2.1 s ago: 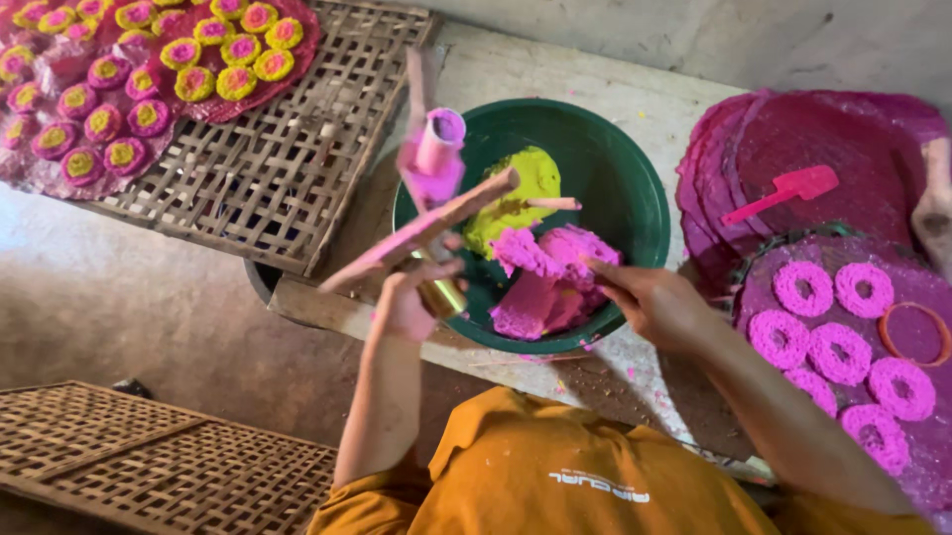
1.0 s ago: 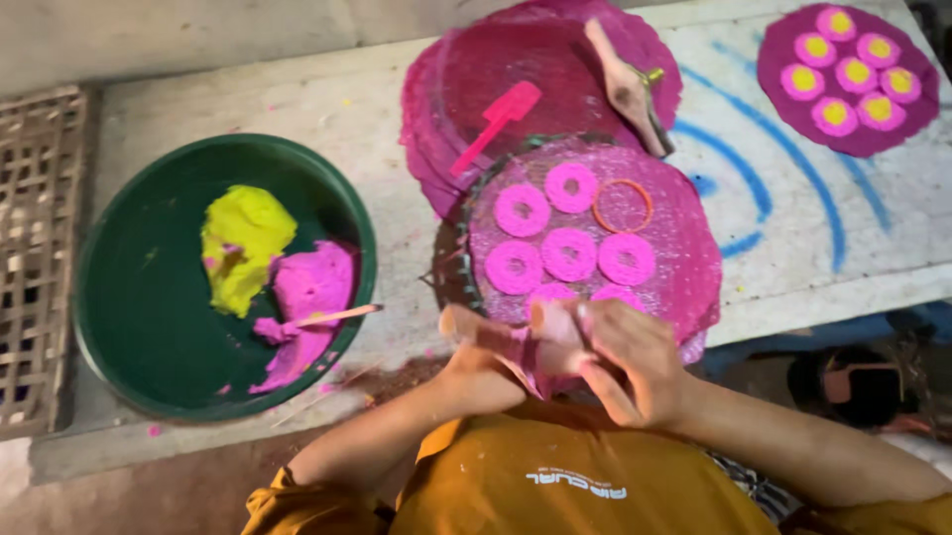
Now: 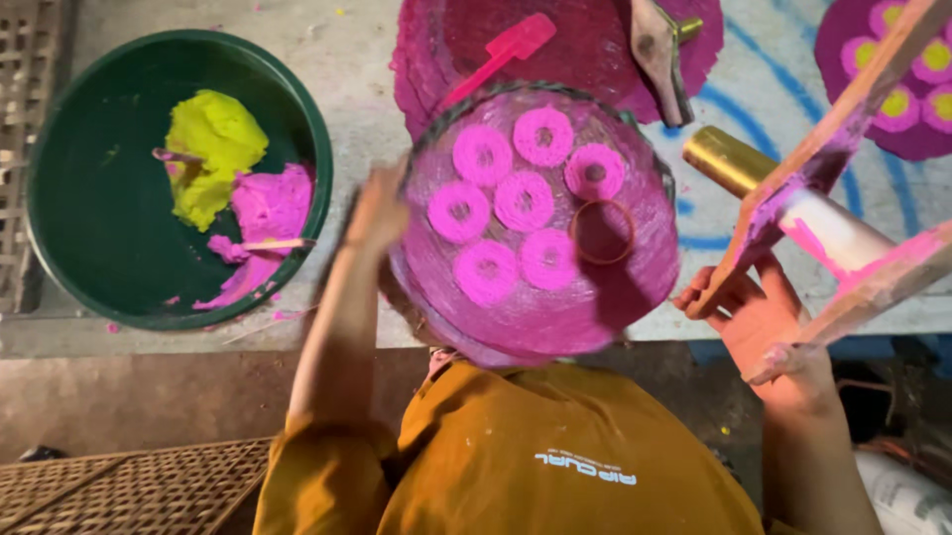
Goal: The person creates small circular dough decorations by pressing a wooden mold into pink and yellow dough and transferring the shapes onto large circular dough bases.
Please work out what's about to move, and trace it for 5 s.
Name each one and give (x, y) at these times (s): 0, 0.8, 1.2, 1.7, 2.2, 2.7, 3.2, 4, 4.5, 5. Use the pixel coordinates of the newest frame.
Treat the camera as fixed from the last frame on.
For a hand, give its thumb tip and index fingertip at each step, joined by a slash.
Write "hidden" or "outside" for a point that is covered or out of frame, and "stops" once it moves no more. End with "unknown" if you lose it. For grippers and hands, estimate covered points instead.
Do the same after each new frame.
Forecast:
wooden dough press with brass nozzle, pink-stained: (796, 208) (538, 264) (557, 207) (518, 211) (518, 187) (621, 221) (684, 232) (624, 213) (668, 225) (815, 303)
thin orange ring mold: (602, 232) (476, 229) (476, 229) (476, 229) (476, 229) (476, 229) (492, 239) (399, 232) (436, 220) (436, 220)
round tray with magenta sheets and pink dough rings: (535, 223) (482, 178) (482, 178) (482, 178) (482, 178) (482, 178) (482, 178) (482, 178) (482, 178) (526, 190)
left hand: (409, 200)/(405, 148) (410, 187)/(459, 92) (416, 146)/(437, 107) (383, 132)/(403, 117) (385, 93)/(412, 86) (482, 161)/(504, 117) (504, 279)/(487, 179) (425, 266)/(356, 181) (384, 212)/(358, 184) (507, 136)/(519, 120)
right hand: (767, 353)/(730, 247) (653, 291)/(590, 318) (654, 210)/(614, 254) (593, 218)/(572, 269) (574, 212)/(582, 265) (681, 242)/(654, 283) (770, 297)/(671, 288) (698, 270)/(616, 268) (732, 299)/(643, 271) (838, 401)/(738, 331)

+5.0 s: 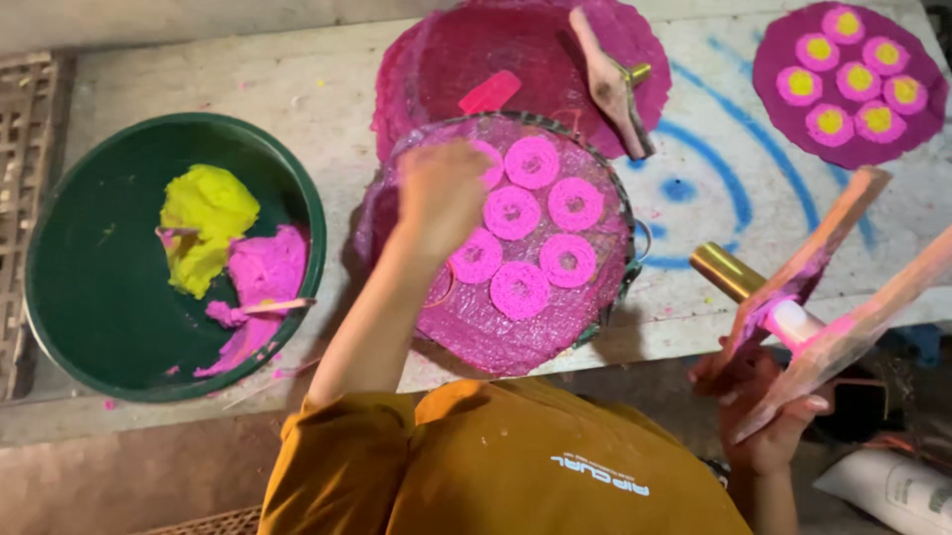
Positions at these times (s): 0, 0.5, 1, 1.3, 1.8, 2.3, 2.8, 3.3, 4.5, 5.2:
wooden dough press with brass nozzle, pink-stained: (788, 317) (825, 341) (811, 350) (786, 329) (630, 258) (581, 263) (448, 247) (422, 241) (597, 220) (679, 254)
thin orange ring mold: (433, 282) (433, 282) (433, 282) (433, 282) (418, 279) (415, 281) (378, 290) (378, 290) (393, 285) (386, 304)
round tray with magenta sheets and pink dough rings: (503, 241) (493, 242) (483, 258) (492, 241) (498, 227) stops
left hand: (477, 193)/(487, 178) (560, 139)/(559, 132) (575, 139)/(587, 121) (458, 171)/(451, 139) (395, 268)/(387, 265) (393, 255)/(379, 245) (278, 201)/(315, 188) (286, 212)/(311, 209) (438, 305)/(377, 239) (447, 340)/(394, 282)
right hand: (827, 411)/(723, 350) (856, 431)/(777, 361) (841, 441)/(767, 369) (813, 417)/(725, 357) (678, 335)/(609, 306) (629, 324)/(570, 298) (518, 232)/(534, 273) (470, 238)/(517, 276) (662, 254)/(594, 277) (740, 306)/(656, 319)

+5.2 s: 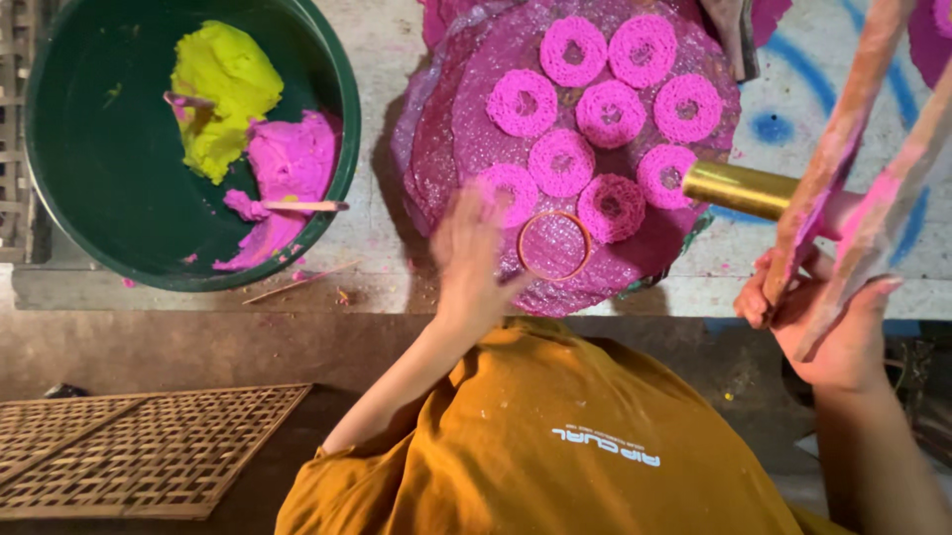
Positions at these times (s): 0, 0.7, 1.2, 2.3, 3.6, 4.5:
wooden dough press with brass nozzle, pink-stained: (833, 213) (566, 193) (502, 183) (619, 162) (882, 235) hidden
wooden dough press with brass nozzle, yellow-stained: (732, 27) (732, 27) (732, 27) (732, 27) (761, 5) (422, 439)
thin orange ring mold: (553, 245) (553, 245) (553, 245) (553, 245) (434, 302) (436, 251)
left hand: (527, 271)/(482, 198) (407, 117)/(449, 71) (320, 119)/(366, 134) (472, 181)/(460, 144) (460, 312)/(401, 303) (329, 434)/(247, 386)
right hand: (910, 285)/(774, 282) (650, 189)/(636, 258) (554, 185)/(581, 228) (696, 188)/(678, 230) (772, 106)/(820, 71) (519, 452)/(470, 386)

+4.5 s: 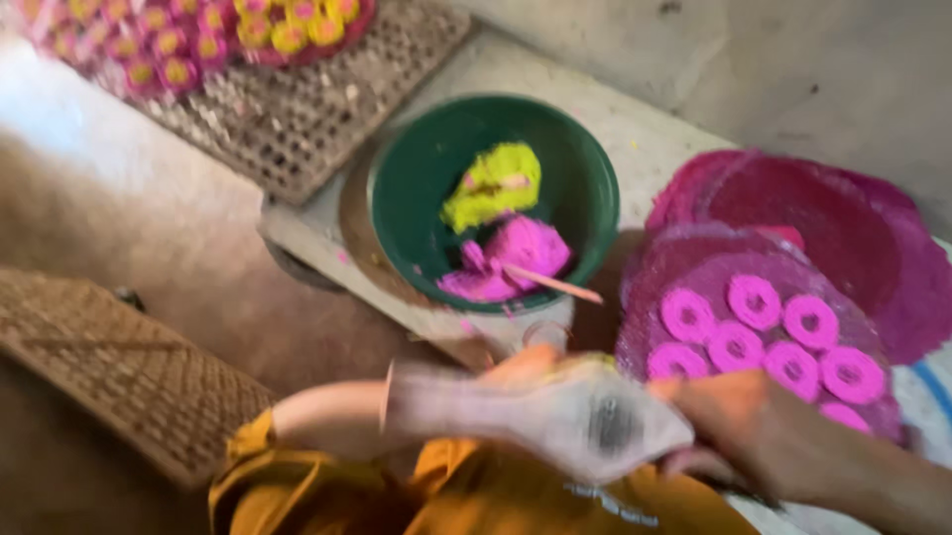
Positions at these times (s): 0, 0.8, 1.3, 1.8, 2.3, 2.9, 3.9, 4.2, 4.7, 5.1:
wooden dough press with brass nozzle, yellow-stained: (573, 416) (392, 222) (412, 155) (415, 155) (417, 149) (456, 163) (459, 185) (441, 152) (418, 120) (434, 111)
wooden stick with yellow dough: (503, 184) (503, 184) (508, 158) hidden hidden (535, 179) (457, 162) (499, 116) (512, 125) (477, 182)
left hand: (642, 327)/(669, 258) (368, 237)/(396, 238) (425, 146)/(409, 120) (434, 141)/(424, 119) (434, 135)/(422, 111) (457, 176)/(462, 130) (462, 190)/(464, 148) (446, 163)/(447, 111) (444, 113)/(440, 84) (441, 116)/(425, 72)
right hand: (672, 462)/(649, 396) (602, 220)/(579, 194) (523, 175)/(530, 170) (521, 128)/(529, 128) (485, 206)/(491, 206) (561, 183)/(545, 191) (486, 181)/(483, 162) (560, 154)/(550, 142) (544, 161)/(541, 133) (501, 211)/(498, 177)

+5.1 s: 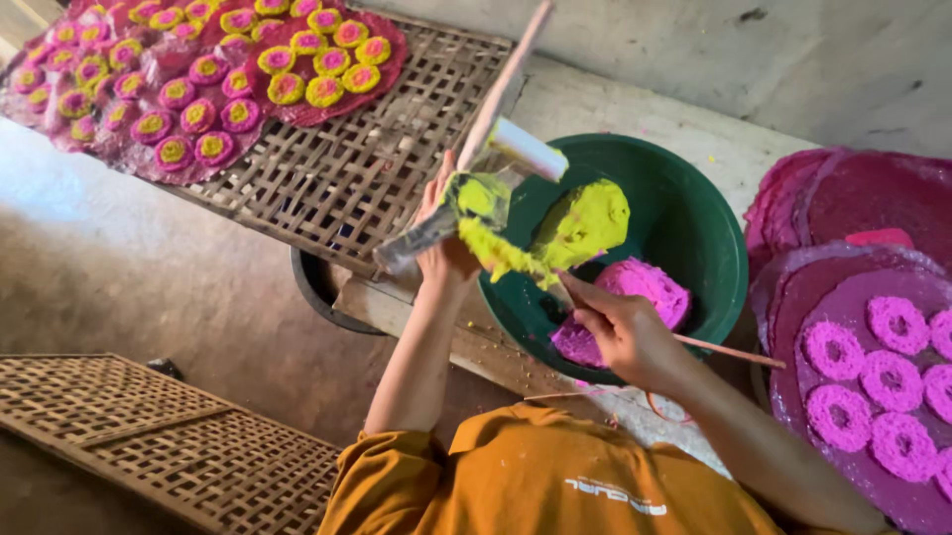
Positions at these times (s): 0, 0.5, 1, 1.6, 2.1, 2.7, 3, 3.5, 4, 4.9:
wooden dough press with brass nozzle, yellow-stained: (476, 193) (459, 170) (538, 203) (857, 458) (880, 484) (887, 402) (852, 387) (886, 369) (863, 340) (905, 379)
wooden stick with yellow dough: (547, 276) (552, 275) (559, 255) (566, 235) stops
left hand: (493, 208)/(469, 168) (466, 191)/(444, 146) (548, 267)/(553, 238) (772, 468)/(798, 415) (869, 521)/(880, 479) (801, 267)/(822, 293) (772, 257)/(792, 285) (847, 246)/(864, 250) (789, 216)/(803, 236) (843, 252)/(847, 271)
right hand: (583, 307)/(571, 268) (580, 307)/(565, 272) (592, 241)/(596, 238) outside (945, 533)/(928, 456) (951, 453)/(866, 470) (904, 443)/(854, 485) (936, 427)/(879, 452) (896, 380)/(843, 414) (932, 420)/(885, 433)

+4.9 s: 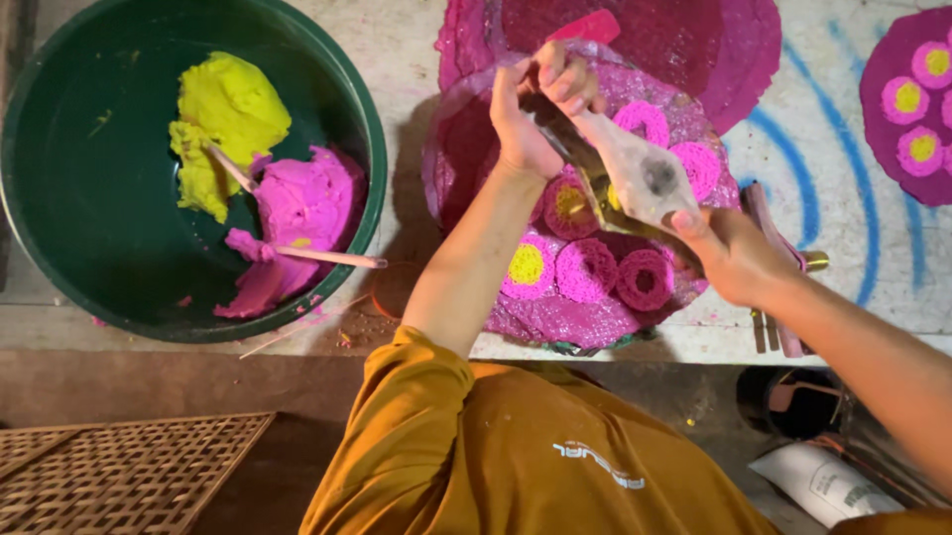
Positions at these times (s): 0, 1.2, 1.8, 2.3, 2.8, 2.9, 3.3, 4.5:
wooden dough press with brass nozzle, yellow-stained: (637, 181) (686, 248) (719, 259) (725, 189) (687, 163) (683, 153) (621, 111) (716, 116)
left hand: (523, 56)/(539, 78) (583, 101)/(625, 129) (644, 136)/(662, 168) (661, 53)/(674, 82) (626, 26)/(637, 58) (621, 4)/(633, 37) outside/(544, 16) outside/(660, 34)
right hand: (672, 213)/(656, 230) (732, 283)/(690, 309) (749, 296)/(730, 317) (757, 230)/(735, 245) (720, 199)/(702, 190) (712, 190)/(692, 187) (656, 145)/(652, 143) (737, 150)/(737, 153)

